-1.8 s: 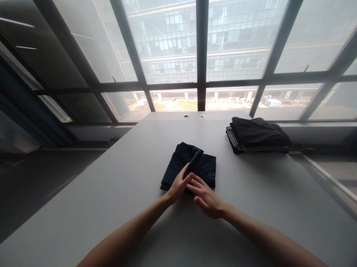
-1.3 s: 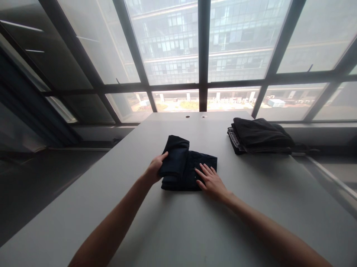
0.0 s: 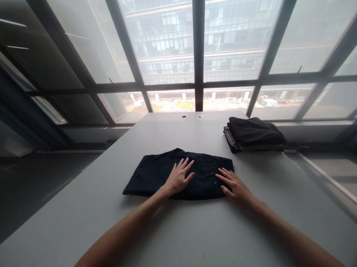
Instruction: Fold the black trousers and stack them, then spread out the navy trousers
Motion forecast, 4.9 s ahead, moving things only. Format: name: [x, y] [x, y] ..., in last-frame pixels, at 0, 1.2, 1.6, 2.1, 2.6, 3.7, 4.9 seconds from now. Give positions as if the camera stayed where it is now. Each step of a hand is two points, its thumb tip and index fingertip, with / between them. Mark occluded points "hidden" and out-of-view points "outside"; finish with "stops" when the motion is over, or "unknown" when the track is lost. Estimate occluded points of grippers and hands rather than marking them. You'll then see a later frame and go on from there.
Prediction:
navy trousers: [178, 174] [178, 174] [179, 174] [178, 173] [178, 174] [179, 176] [189, 178]
left hand: [194, 174]/[194, 162] [200, 184]/[209, 179] [199, 172]/[202, 165] [202, 176]/[205, 172] [202, 176]/[205, 172] [190, 167]/[190, 165] [132, 162]/[137, 161]
right hand: [222, 186]/[215, 175] [226, 172]/[223, 170] [199, 185]/[199, 172] [227, 166]/[225, 156] [223, 166]/[224, 169] [206, 168]/[201, 161] [252, 185]/[249, 172]

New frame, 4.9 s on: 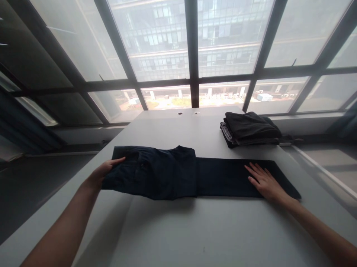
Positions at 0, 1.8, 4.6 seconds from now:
navy trousers: [187, 175] [194, 183] [177, 188]
right hand: [249, 178]/[246, 167] [253, 184]/[250, 170] [235, 146]/[236, 142]

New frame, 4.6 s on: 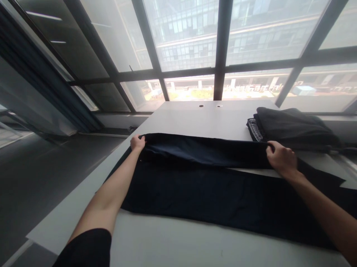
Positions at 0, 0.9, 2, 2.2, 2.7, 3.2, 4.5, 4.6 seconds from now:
navy trousers: [195, 182] [205, 182] [195, 201] [198, 198] [190, 193] [187, 194] [174, 197] [174, 197]
left hand: [145, 137]/[144, 134] [160, 158]/[158, 148] [148, 168]/[151, 164] [157, 158]/[158, 152] [164, 151]/[163, 144] [158, 167]/[159, 156] [145, 158]/[143, 152] [148, 156]/[145, 150]
right hand: [267, 147]/[268, 142] [288, 181]/[292, 170] [336, 188]/[330, 186] [342, 157]/[343, 160] [291, 162]/[288, 160] [248, 218]/[237, 196] [274, 166]/[278, 159] [276, 165]/[278, 159]

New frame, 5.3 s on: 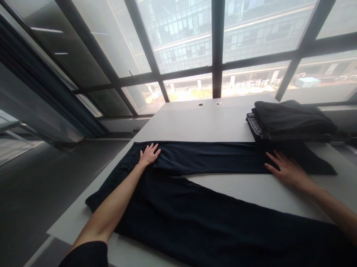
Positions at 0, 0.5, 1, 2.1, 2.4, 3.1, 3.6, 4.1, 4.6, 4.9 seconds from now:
navy trousers: [177, 189] [178, 189] [181, 186] [185, 192] [181, 192] [175, 196] [176, 194] [177, 190] [176, 193] [176, 194]
left hand: [160, 149]/[158, 144] [178, 159]/[176, 150] [185, 154]/[184, 146] [197, 167]/[197, 156] [187, 159]/[189, 151] [127, 171]/[125, 164] [157, 162]/[156, 154] [165, 154]/[163, 148] [177, 154]/[177, 147] [178, 154]/[176, 147]
right hand: [266, 165]/[267, 153] [268, 163]/[268, 152] [269, 166]/[272, 154] [253, 213]/[245, 190] [254, 213]/[248, 189] [240, 221]/[231, 198] [246, 171]/[244, 158] [262, 163]/[265, 152] [285, 159]/[289, 151] [287, 159]/[290, 150]

